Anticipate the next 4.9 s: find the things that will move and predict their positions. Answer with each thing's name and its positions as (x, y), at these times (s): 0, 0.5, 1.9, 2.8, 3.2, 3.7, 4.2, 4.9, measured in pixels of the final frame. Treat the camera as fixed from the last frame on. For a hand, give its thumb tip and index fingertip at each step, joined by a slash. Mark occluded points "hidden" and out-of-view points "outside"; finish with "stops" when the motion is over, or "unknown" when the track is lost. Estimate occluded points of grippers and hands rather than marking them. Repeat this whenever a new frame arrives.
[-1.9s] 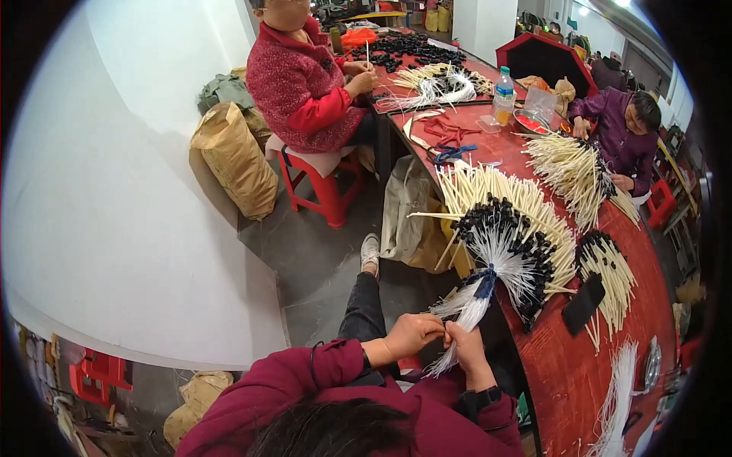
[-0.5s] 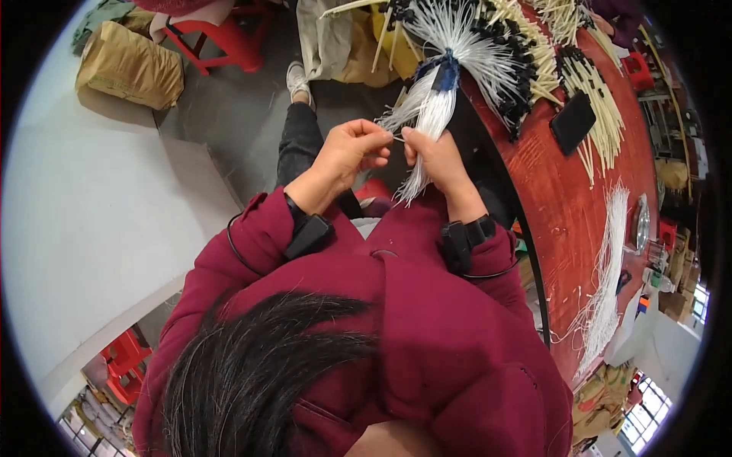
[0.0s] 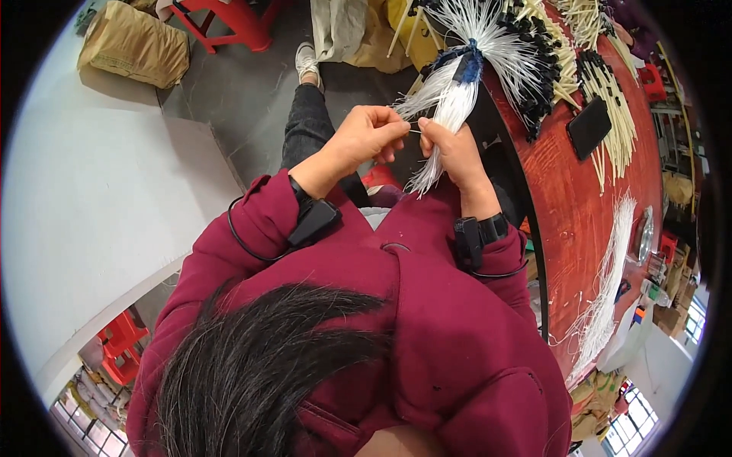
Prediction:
left hand: (406, 122)/(404, 133) (402, 122)/(403, 131) (398, 146)/(395, 154) (370, 158)/(368, 166) (415, 100)/(417, 103) (395, 144)/(395, 136) (399, 131)/(396, 134) (378, 113)/(379, 116)
right hand: (422, 121)/(427, 138) (421, 123)/(427, 138) (421, 123)/(427, 137) (421, 112)/(415, 124) (419, 119)/(417, 129) (420, 121)/(419, 136) (421, 123)/(420, 137) (422, 123)/(426, 139)

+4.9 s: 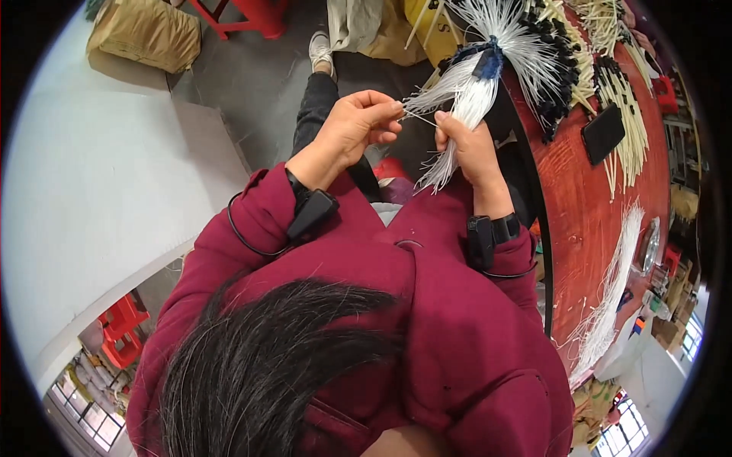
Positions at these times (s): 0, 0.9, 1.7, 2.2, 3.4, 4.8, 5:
left hand: (394, 103)/(394, 106) (390, 107)/(391, 119) (388, 130)/(381, 141) (357, 99)/(359, 110) (422, 86)/(432, 92) (388, 111)/(388, 115) (389, 108)/(387, 110)

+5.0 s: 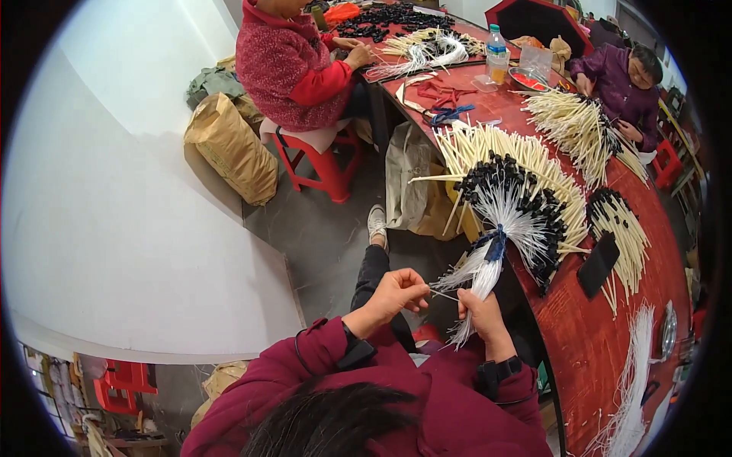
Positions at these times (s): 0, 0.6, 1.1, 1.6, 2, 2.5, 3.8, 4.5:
left hand: (425, 286)/(424, 287) (426, 283)/(425, 289) (413, 282)/(414, 290) (411, 294)/(410, 302) (410, 293)/(413, 302) (415, 306)/(412, 315) (456, 314)/(455, 315) (462, 292)/(463, 295)
right hand: (461, 291)/(462, 306) (461, 288)/(466, 303) (462, 289)/(468, 305) (462, 291)/(471, 307) (463, 292)/(472, 309) (465, 291)/(473, 307) (466, 281)/(451, 291) (464, 281)/(456, 290)

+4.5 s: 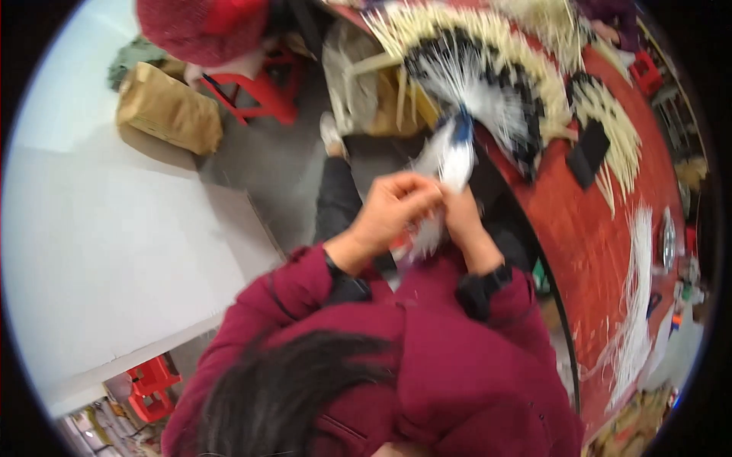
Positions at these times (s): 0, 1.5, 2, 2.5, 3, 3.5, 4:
left hand: (433, 192)/(435, 197) (423, 202)/(418, 199) (427, 201)/(422, 202) (406, 189)/(410, 197) (407, 194)/(413, 202) (409, 203)/(410, 205) (403, 200)/(403, 208)
right hand: (436, 179)/(427, 191) (431, 186)/(434, 203) (436, 189)/(440, 208) stops

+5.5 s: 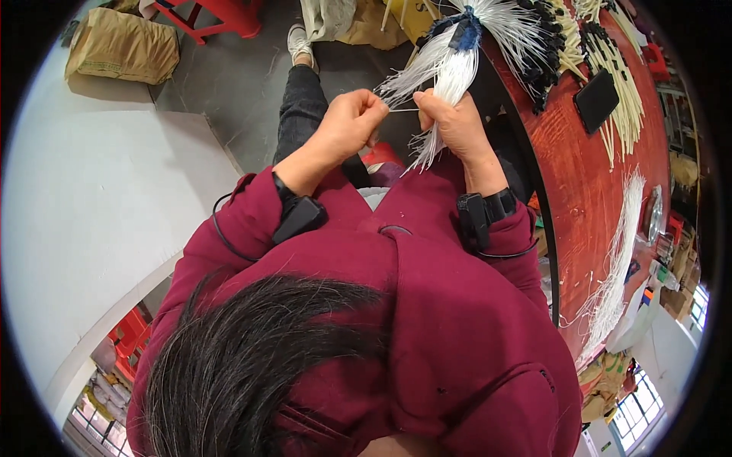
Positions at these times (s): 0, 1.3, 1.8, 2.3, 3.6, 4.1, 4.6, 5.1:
left hand: (391, 110)/(384, 118) (380, 108)/(384, 112) (380, 101)/(380, 97) (387, 111)/(385, 111) (395, 114)/(390, 117) (394, 108)/(387, 110) (377, 96)/(374, 95) (384, 103)/(384, 113)
right hand: (419, 95)/(429, 118) (413, 84)/(407, 94) (412, 88)/(411, 102) (412, 88)/(412, 105) (414, 91)/(419, 112) (416, 91)/(421, 113) (418, 93)/(427, 113) unknown

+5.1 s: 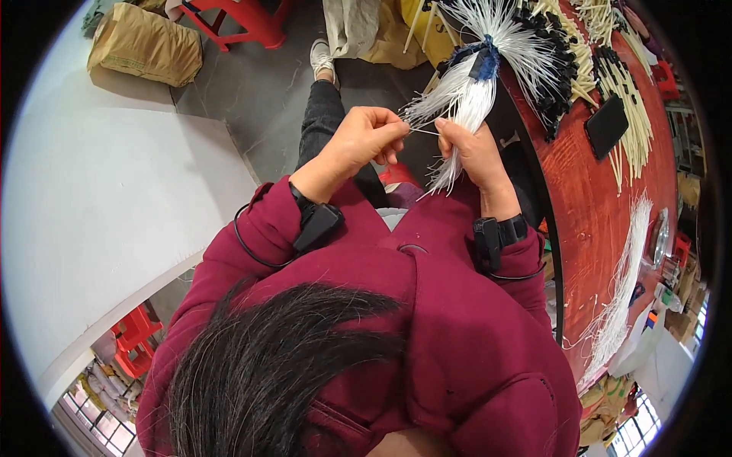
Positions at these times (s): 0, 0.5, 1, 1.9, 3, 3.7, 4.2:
left hand: (406, 126)/(405, 135) (397, 119)/(398, 133) (384, 142)/(379, 155) (420, 157)/(417, 162) (416, 130)/(416, 123) (426, 138)/(420, 139) (415, 126)/(408, 127)

